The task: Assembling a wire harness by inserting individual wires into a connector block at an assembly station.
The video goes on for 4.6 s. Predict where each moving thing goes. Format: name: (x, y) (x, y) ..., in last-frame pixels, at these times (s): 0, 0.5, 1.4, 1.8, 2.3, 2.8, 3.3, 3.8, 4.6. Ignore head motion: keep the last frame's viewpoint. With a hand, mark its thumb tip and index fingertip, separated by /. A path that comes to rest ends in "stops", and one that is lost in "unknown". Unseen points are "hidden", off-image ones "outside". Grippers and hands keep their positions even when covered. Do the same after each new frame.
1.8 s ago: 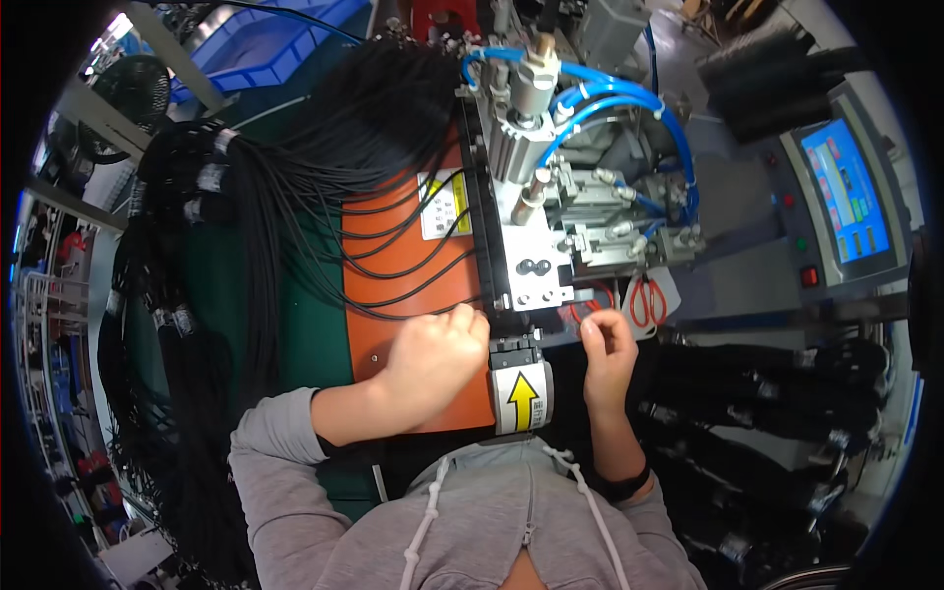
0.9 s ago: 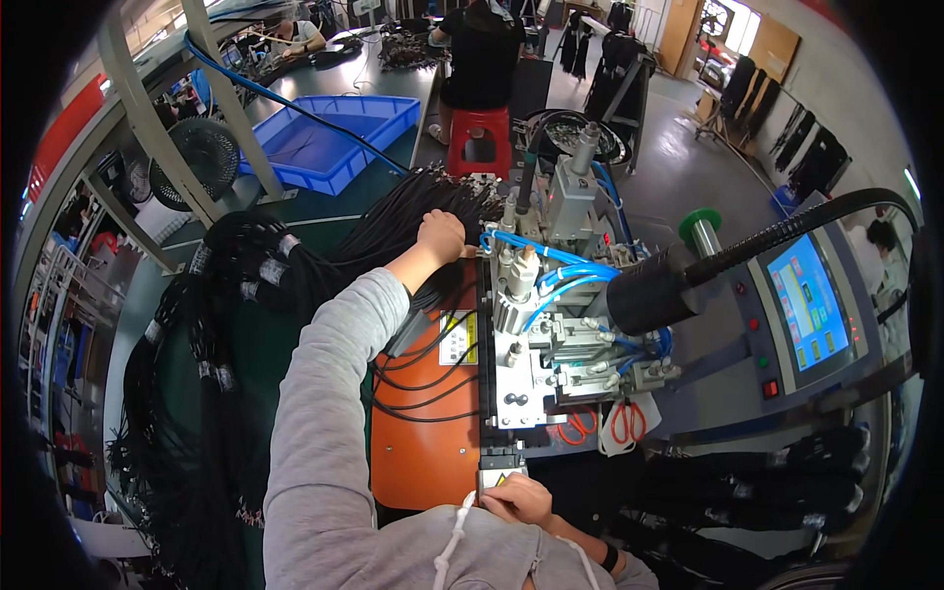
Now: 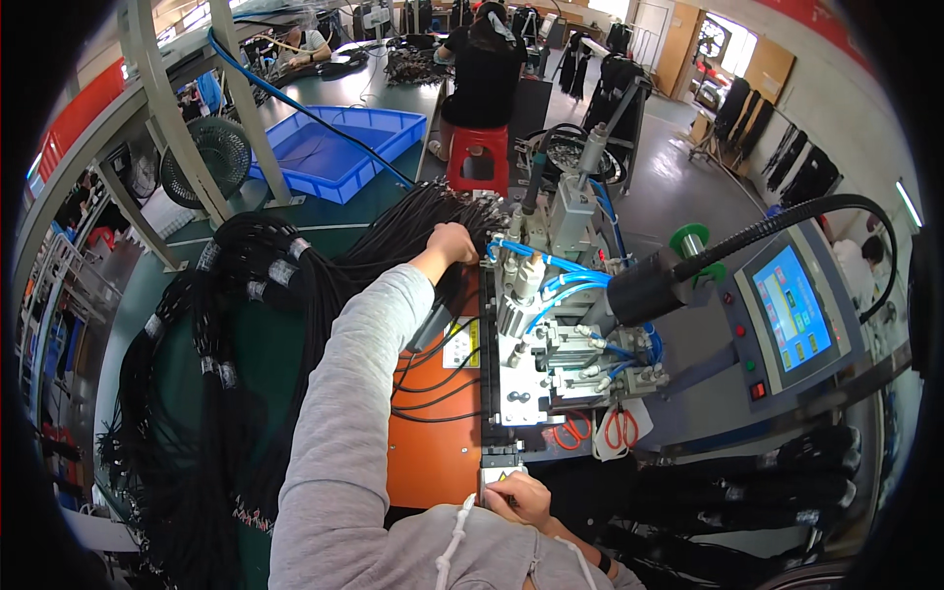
black cable bundle with metal connectors: (431, 233) (424, 230) (355, 236) (318, 169) (392, 214) (391, 202) (377, 230) stops
black cable bundle with colored wire ends: (316, 310) (316, 310) (316, 310) (316, 310) (316, 310) (316, 310) (317, 375) (367, 388) (404, 383)
left hand: (470, 260)/(456, 245) (441, 208)/(443, 212) (387, 243)/(387, 239) (318, 145)/(292, 142) (426, 264)/(439, 242) (373, 205)/(381, 188) (313, 318)/(299, 311) (340, 314)/(360, 318) (326, 405)/(339, 400)
right hand: (482, 492)/(488, 486) (483, 493)/(488, 487) (491, 503)/(496, 495) (486, 496)/(493, 489) (482, 496)/(489, 489) (485, 494)/(495, 489) (456, 489)/(453, 474) (368, 382)/(359, 392) (449, 476)/(437, 461)

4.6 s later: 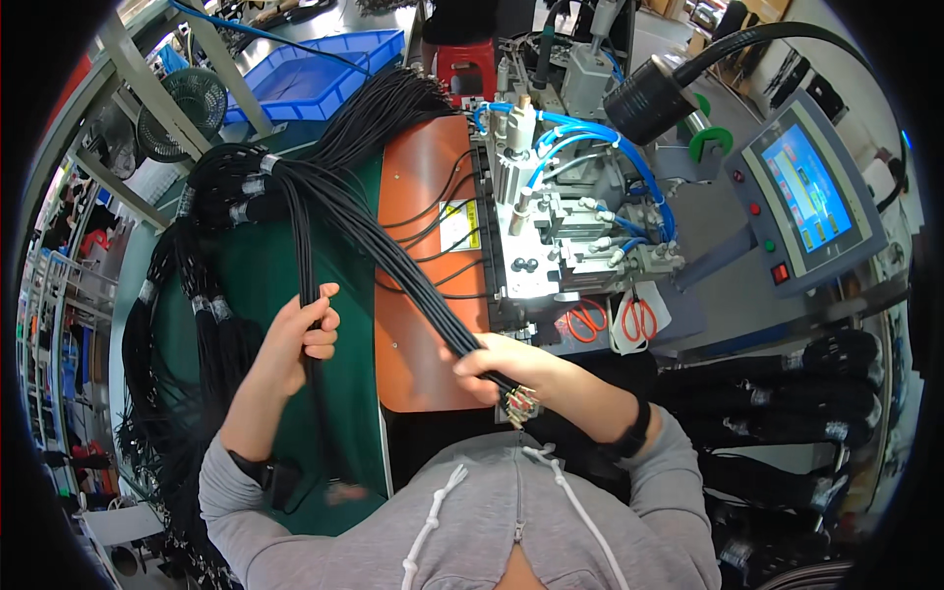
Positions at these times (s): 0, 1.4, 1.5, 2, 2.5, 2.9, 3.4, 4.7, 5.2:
black cable bundle with colored wire ends: (401, 268) (425, 287) (426, 288) (421, 293) (417, 305) (410, 311) (415, 303) (416, 299) (415, 294)
thin black cable bundle with colored wire ends: (311, 317) (370, 295) stops
left hand: (320, 305)/(335, 300) (513, 343)/(522, 322) (512, 341)/(521, 320) (506, 344)/(517, 326) (507, 355)/(529, 336) (503, 353)/(520, 332) (507, 347)/(526, 328) (506, 344)/(522, 327) (495, 348)/(504, 335)
right hand: (457, 368)/(444, 355) (526, 350)/(535, 336) (539, 335)/(553, 321) (540, 333)/(550, 329) (548, 338)/(554, 338) (542, 334)/(547, 335) (542, 333)/(548, 335) (538, 337)/(541, 338) (540, 336)/(545, 327)

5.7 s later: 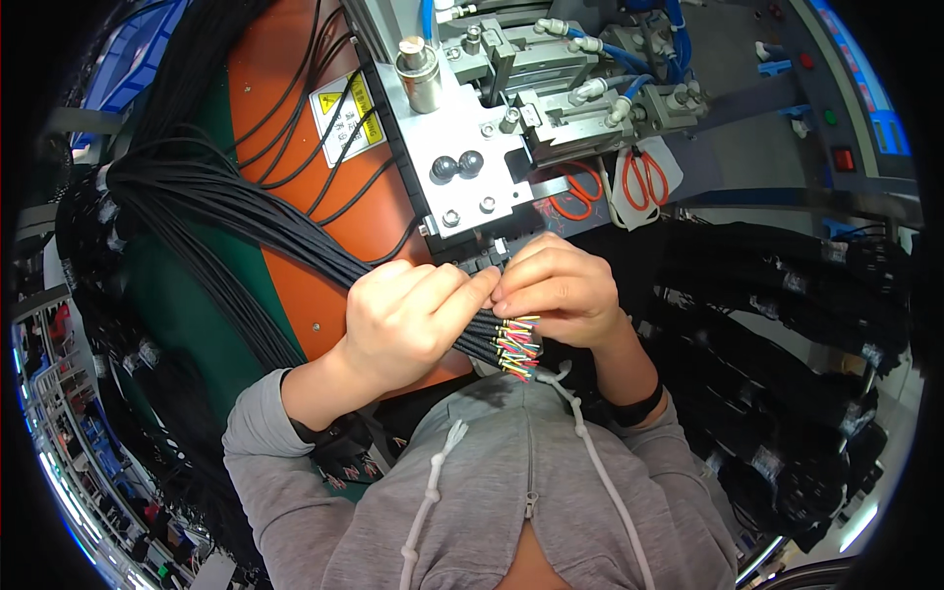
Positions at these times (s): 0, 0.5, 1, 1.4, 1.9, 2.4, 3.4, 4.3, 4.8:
left hand: (467, 302)/(482, 273) (483, 287)/(492, 247) (481, 288)/(478, 264) (472, 286)/(480, 267) (475, 294)/(496, 255) (470, 278)/(489, 248) (481, 289)/(481, 259) (466, 299)/(492, 254) (461, 285)/(494, 246)
right hand: (512, 318)/(503, 309) (511, 298)/(519, 276) (499, 276)/(512, 256) (520, 261)/(530, 257) (517, 242)/(527, 244) (512, 242)/(518, 245) (494, 276)/(512, 251) (517, 247)/(525, 244) (511, 243)/(519, 244)

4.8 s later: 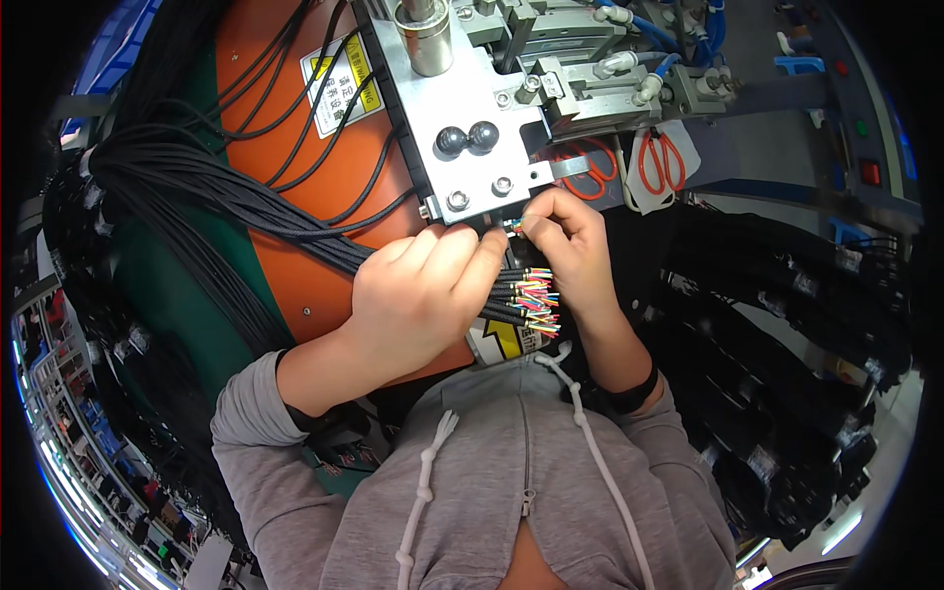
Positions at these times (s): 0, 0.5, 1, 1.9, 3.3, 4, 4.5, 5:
left hand: (463, 271)/(501, 231) (457, 271)/(460, 243) (487, 284)/(493, 251) (471, 272)/(484, 252) (448, 274)/(462, 239) (481, 278)/(489, 245) (476, 271)/(481, 250) (467, 280)/(481, 257)
right hand: (518, 225)/(527, 228) (521, 256)/(522, 243) (504, 296)/(520, 258) (528, 247)/(544, 243) (518, 217)/(527, 218) (508, 279)/(539, 251) (514, 259)/(534, 252) (523, 252)/(543, 247)

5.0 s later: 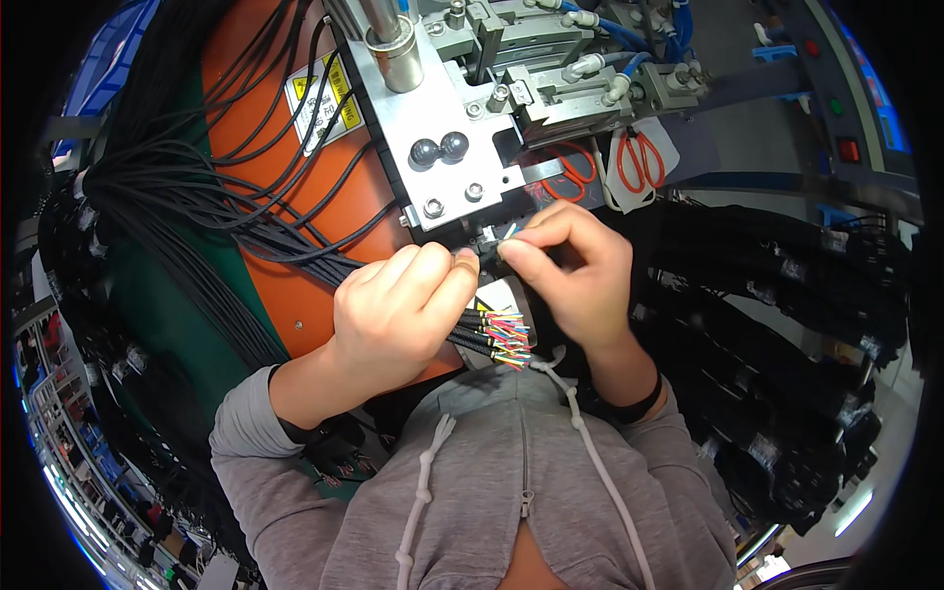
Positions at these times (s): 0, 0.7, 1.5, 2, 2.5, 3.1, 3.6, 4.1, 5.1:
left hand: (451, 285)/(462, 261) (456, 287)/(482, 242) (458, 265)/(477, 237) (453, 272)/(477, 236) (433, 275)/(435, 253) (468, 289)/(476, 254) (471, 280)/(467, 252) (453, 283)/(466, 252) (454, 273)/(479, 238)
right hand: (502, 254)/(522, 248) (506, 232)/(518, 233) (499, 227)/(506, 234) (492, 225)/(499, 225) (495, 245)/(501, 231) (495, 291)/(501, 269) (481, 270)/(499, 253) (513, 260)/(526, 256) (501, 227)/(509, 229)

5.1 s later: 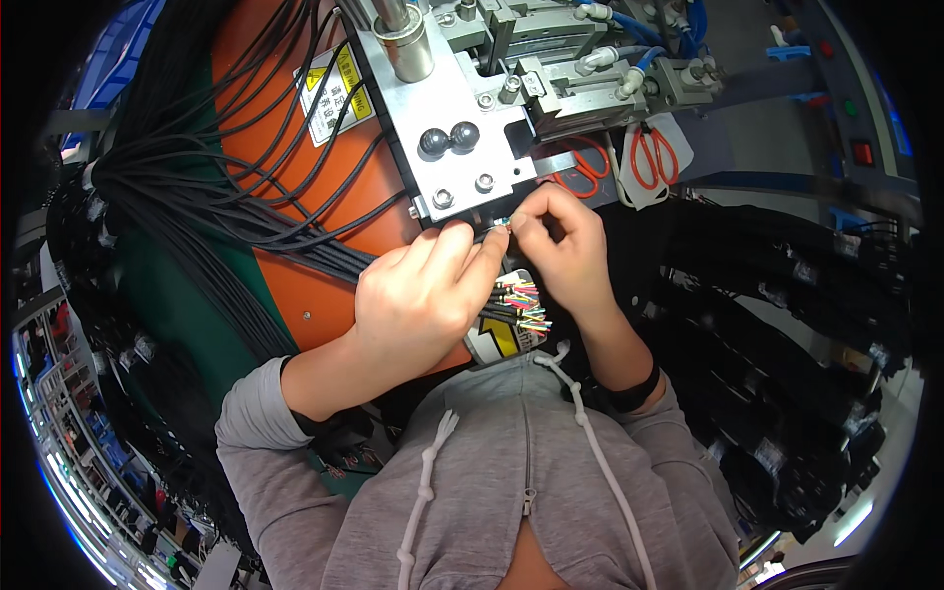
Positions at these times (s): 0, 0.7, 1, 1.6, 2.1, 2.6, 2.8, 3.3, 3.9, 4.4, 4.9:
left hand: (466, 268)/(491, 233) (443, 268)/(452, 241) (470, 281)/(483, 245) (476, 280)/(468, 251) (484, 278)/(475, 253) (472, 273)/(478, 242) (458, 277)/(482, 242) (465, 281)/(488, 240) (463, 268)/(478, 234) (456, 282)/(477, 243) (467, 298)/(480, 263)
right hand: (514, 223)/(522, 224) (493, 283)/(490, 270) (508, 286)/(510, 268) (486, 289)/(503, 230) (489, 289)/(497, 251) (511, 249)/(537, 248) (521, 263)/(537, 258) (518, 224)/(526, 225) (510, 218)/(523, 220) (503, 297)/(495, 275) (511, 290)/(523, 270)

